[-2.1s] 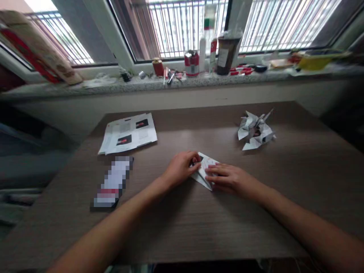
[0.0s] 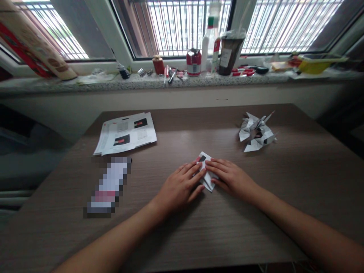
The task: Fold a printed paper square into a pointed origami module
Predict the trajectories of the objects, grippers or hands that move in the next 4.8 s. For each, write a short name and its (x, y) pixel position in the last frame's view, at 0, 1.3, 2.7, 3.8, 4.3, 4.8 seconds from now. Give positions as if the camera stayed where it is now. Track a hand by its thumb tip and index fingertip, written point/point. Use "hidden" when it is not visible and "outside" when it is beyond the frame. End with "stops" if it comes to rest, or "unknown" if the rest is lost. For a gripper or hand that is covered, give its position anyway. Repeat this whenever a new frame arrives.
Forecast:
left hand: (204, 188)/(209, 170) (204, 188)/(209, 172) (202, 197)/(209, 177) (200, 207)/(211, 188) (201, 208)/(211, 186) (202, 209)/(212, 185)

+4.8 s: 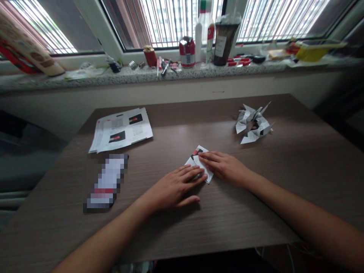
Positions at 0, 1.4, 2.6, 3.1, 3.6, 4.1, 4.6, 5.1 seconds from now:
left hand: (199, 200)/(209, 177) (200, 209)/(210, 187) (197, 193)/(205, 172) (195, 192)/(204, 171) (195, 181)/(198, 161) (195, 178)/(199, 162) (195, 179)/(199, 161) (196, 185)/(201, 165)
right hand: (209, 169)/(197, 161) (207, 171)/(198, 158) (207, 170)/(198, 159) (205, 174)/(197, 158) (205, 174)/(196, 157) (205, 175)/(197, 159) (205, 176)/(197, 159) (205, 180)/(200, 157)

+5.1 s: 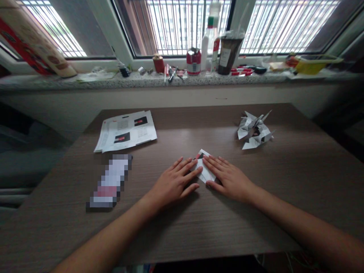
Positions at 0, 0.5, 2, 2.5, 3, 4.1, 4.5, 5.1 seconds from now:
left hand: (198, 188)/(204, 169) (198, 191)/(207, 175) (204, 188)/(208, 168) (204, 190)/(208, 168) (205, 190)/(208, 167) (200, 192)/(207, 176) (200, 193)/(207, 177) (200, 199)/(209, 183)
right hand: (208, 183)/(202, 160) (208, 185)/(204, 159) (214, 178)/(205, 163) (214, 178)/(204, 163) (215, 178)/(205, 162) (214, 187)/(205, 165) (212, 184)/(203, 165) (212, 185)/(203, 166)

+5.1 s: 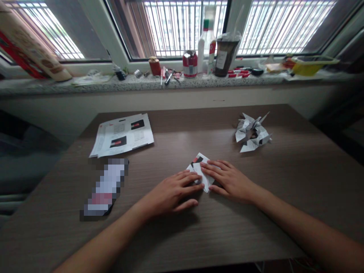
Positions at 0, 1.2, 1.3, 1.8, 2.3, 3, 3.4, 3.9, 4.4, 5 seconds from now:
left hand: (197, 204)/(207, 188) (199, 210)/(207, 183) (199, 209)/(207, 183) (201, 204)/(207, 183) (199, 197)/(203, 182) (196, 186)/(200, 175) (195, 183)/(198, 175) (187, 171)/(191, 172) (184, 167)/(185, 166) (190, 173)/(193, 172)
right hand: (210, 190)/(200, 170) (209, 189)/(200, 169) (210, 189)/(200, 169) (211, 188)/(201, 170) (214, 184)/(203, 169) (215, 180)/(211, 178) (215, 177)/(212, 178) (217, 170)/(214, 167) (217, 164)/(214, 161) (216, 165)/(211, 161)

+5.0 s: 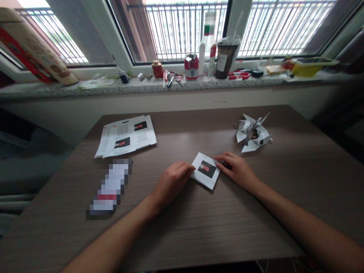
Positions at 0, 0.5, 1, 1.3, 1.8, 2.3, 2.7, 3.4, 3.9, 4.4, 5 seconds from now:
folded printed paper square: (205, 171) (204, 167) (201, 166) (201, 168) (201, 168) (200, 170) stops
left hand: (192, 172)/(195, 172) (196, 184)/(204, 172) (197, 184)/(205, 173) (194, 180)/(204, 173) (196, 183)/(205, 168) (198, 185)/(204, 176) (199, 190)/(203, 184) (197, 204)/(204, 195) (196, 204)/(203, 197) (197, 200)/(204, 190) (197, 200)/(206, 193)
right hand: (218, 165)/(212, 161) (217, 171)/(210, 165) (219, 176)/(210, 169) (219, 173)/(212, 169) (219, 172)/(212, 168) (216, 170)/(211, 169) (213, 166)/(211, 167) (207, 164)/(207, 165) (205, 164)/(206, 165) (206, 164)/(207, 165) (208, 163)/(209, 165)

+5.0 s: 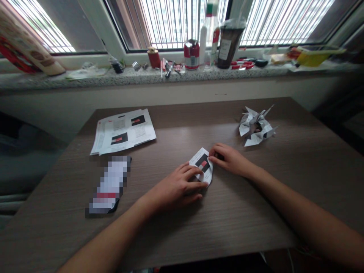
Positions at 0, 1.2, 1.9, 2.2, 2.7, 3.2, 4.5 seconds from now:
left hand: (200, 196)/(210, 188) (200, 197)/(212, 181) (199, 193)/(211, 181) (197, 188)/(211, 182) (199, 200)/(210, 192) (198, 198)/(212, 185) (200, 197)/(212, 180)

